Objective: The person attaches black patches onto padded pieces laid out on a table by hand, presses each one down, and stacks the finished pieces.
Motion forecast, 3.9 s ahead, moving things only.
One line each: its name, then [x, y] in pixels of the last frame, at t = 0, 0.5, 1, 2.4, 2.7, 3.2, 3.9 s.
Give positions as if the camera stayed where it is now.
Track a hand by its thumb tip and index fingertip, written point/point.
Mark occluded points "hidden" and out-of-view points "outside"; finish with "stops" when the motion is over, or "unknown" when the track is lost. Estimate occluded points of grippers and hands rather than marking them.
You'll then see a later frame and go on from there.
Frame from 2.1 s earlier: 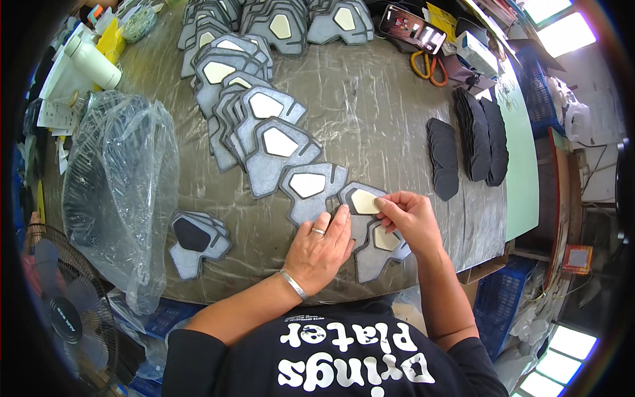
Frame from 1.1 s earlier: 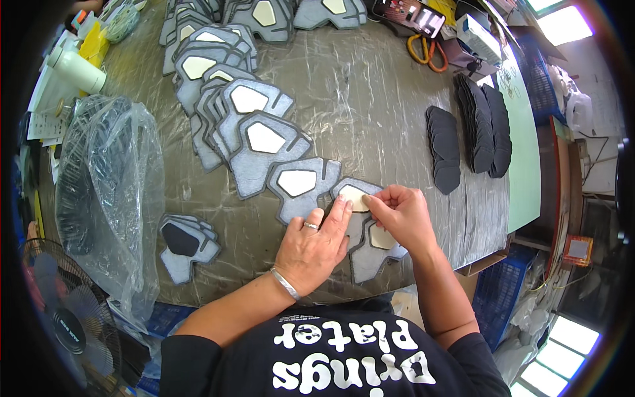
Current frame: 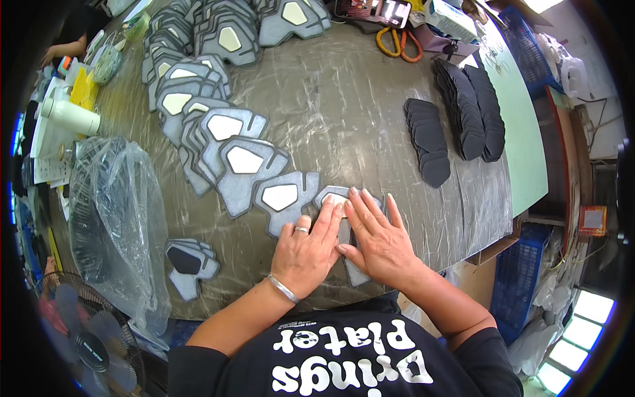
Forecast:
black patch: hidden [429, 170] [423, 166] [369, 238] [368, 238] [369, 238] [364, 232]
left hand: [332, 242]/[338, 206] [324, 235]/[330, 207] [402, 189]/[414, 167] [349, 269]/[353, 254] [348, 268]/[353, 252] [351, 261]/[365, 239] [347, 260]/[368, 234]
right hand: [341, 247]/[349, 203] [420, 185]/[427, 170] [427, 172]/[427, 172] [386, 236]/[384, 247] [385, 235]/[383, 246] [382, 235]/[382, 248] [362, 277]/[371, 243]

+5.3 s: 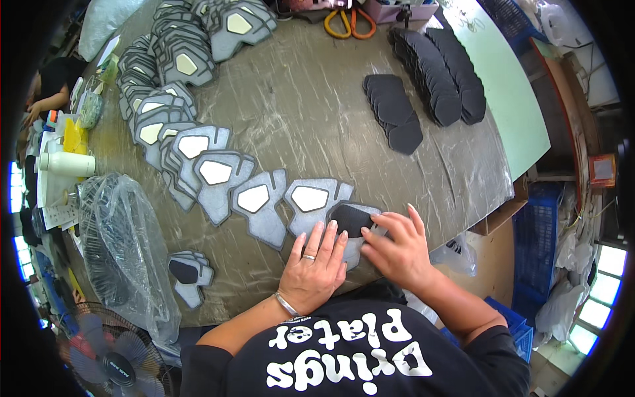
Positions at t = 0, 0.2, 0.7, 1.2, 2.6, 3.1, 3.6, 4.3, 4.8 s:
grey padded piece: [352, 232] [355, 231] [210, 270] [202, 277] stops
black patch: [350, 219] [354, 216] [199, 264] [193, 270] stops
black patch: [405, 139] [405, 139] [405, 139] [393, 128] [383, 196] [311, 201] [314, 199] [316, 196] [310, 197]
right hand: [364, 254]/[369, 223] [368, 231]/[378, 203] [395, 151]/[405, 134] [393, 132]/[393, 131] [403, 189]/[401, 201] [335, 194]/[340, 205] [336, 195]/[342, 207] [336, 201]/[351, 199] [328, 244]/[320, 211]

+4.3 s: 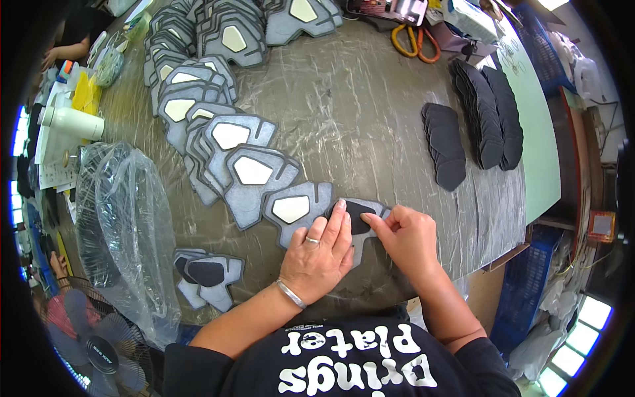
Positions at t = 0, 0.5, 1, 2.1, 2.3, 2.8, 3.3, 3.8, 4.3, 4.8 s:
black patch: [355, 215] [347, 214] [350, 211] [197, 272] stops
grey padded piece: [297, 214] [297, 214] [297, 214] [318, 236] [352, 246] stops
black patch: [450, 175] [450, 175] [450, 175] [450, 175] [450, 175] [451, 174] [380, 264] [357, 246] [351, 232] [353, 232]
left hand: [344, 250]/[347, 215] [335, 260]/[338, 227] [337, 255]/[340, 226] [297, 275]/[269, 238] [330, 271]/[314, 235] [351, 271]/[346, 237] [351, 266]/[354, 246] [336, 261]/[329, 239] [336, 267]/[336, 247] [338, 263]/[342, 236]
right hand: [370, 222]/[385, 222] [354, 263]/[354, 230] [351, 230]/[350, 200] [338, 239]/[336, 199] [402, 198]/[418, 173] [454, 169]/[449, 165] [369, 286]/[370, 280] [374, 242]/[381, 251] [369, 228]/[376, 239] [369, 228]/[378, 236]

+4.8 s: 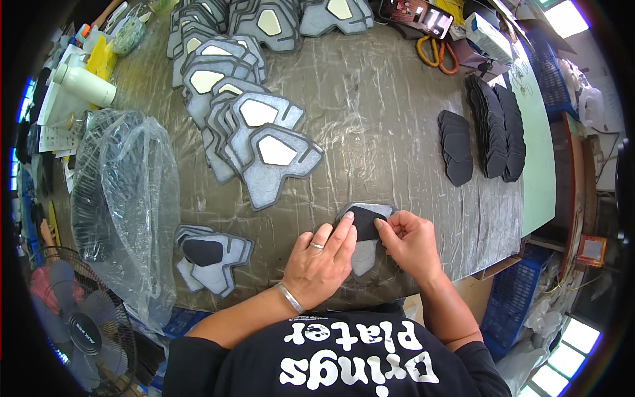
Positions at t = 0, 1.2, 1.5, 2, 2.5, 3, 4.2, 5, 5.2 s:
grey padded piece: [364, 235] [364, 235] [364, 235] [342, 253] [207, 264] hidden hidden hidden hidden
black patch: [365, 223] [361, 219] [359, 217] [334, 234] [189, 247] [197, 248] stops
small stack of black patches: [455, 147] [455, 147] [455, 147] [455, 147] [446, 138] [440, 139] [473, 228] stops
overlapping bunch of grey padded pieces: [253, 134] [253, 134] [253, 134] [253, 134] [253, 134] [253, 134] [253, 134] [260, 134] [288, 154]
grey padded piece: [276, 164] [276, 164] [276, 164] [276, 164] [276, 164] [276, 164] [276, 164] [299, 178] [342, 205]
left hand: [345, 254]/[352, 227] [344, 236]/[348, 214] [347, 232]/[350, 211] [334, 242]/[314, 204] [193, 259]/[169, 231] [277, 208]/[258, 169] [255, 168]/[213, 131] [238, 73]/[211, 72] [263, 95]/[219, 89]
right hand: [377, 223]/[384, 231] [367, 256]/[366, 235] [365, 250]/[364, 232] [359, 241]/[363, 218] [430, 154]/[451, 136] [427, 127]/[443, 103] [444, 225]/[452, 200] [277, 173]/[269, 115] [312, 198]/[306, 140]

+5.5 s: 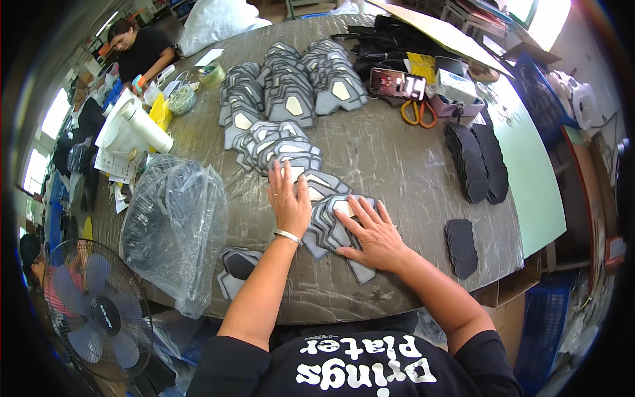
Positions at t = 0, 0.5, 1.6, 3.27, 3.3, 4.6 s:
black patch: hidden hidden [459, 255] [505, 242] [495, 246] [390, 279]
grey padded piece: [363, 248] [376, 275] [390, 281] stops
left hand: [305, 179]/[285, 162] [361, 248]/[351, 212] [422, 287]/[433, 258] [440, 260]/[449, 240] [444, 268]/[452, 246] [372, 307]/[377, 292]
right hand: [339, 251]/[337, 210] [352, 265]/[360, 233] [450, 252]/[455, 250] [514, 249]/[511, 251] [501, 255]/[499, 258] [406, 279]/[407, 288]

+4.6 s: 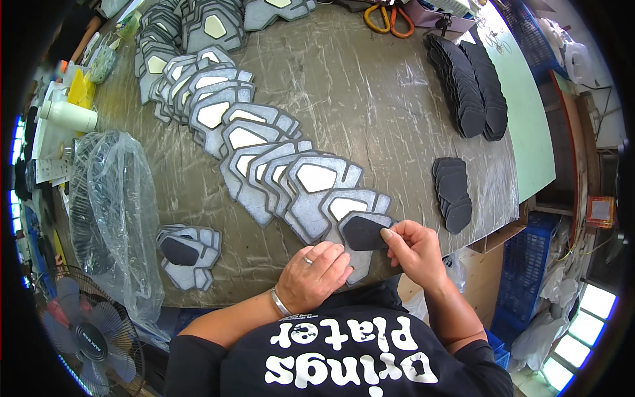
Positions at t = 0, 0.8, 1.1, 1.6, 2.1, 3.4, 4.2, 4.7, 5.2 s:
stack of grey pieces with black patches: [189, 256] [189, 256] [189, 256] [189, 256] [189, 256] [191, 248] [194, 253] [191, 223] [175, 204]
left hand: [345, 269]/[348, 253] [344, 263]/[354, 234] [341, 263]/[356, 228] [336, 273]/[346, 240] [342, 267]/[348, 237] [223, 248]/[169, 229] [216, 249]/[171, 214] [217, 221]/[169, 184] [142, 270]/[110, 254]
right hand: [384, 232]/[386, 242] [379, 231]/[383, 240] [379, 232]/[389, 235] [354, 280]/[358, 238] [368, 244]/[384, 208] [215, 256]/[204, 206] [227, 262]/[186, 195] [211, 242]/[179, 169] [186, 198]/[192, 175]

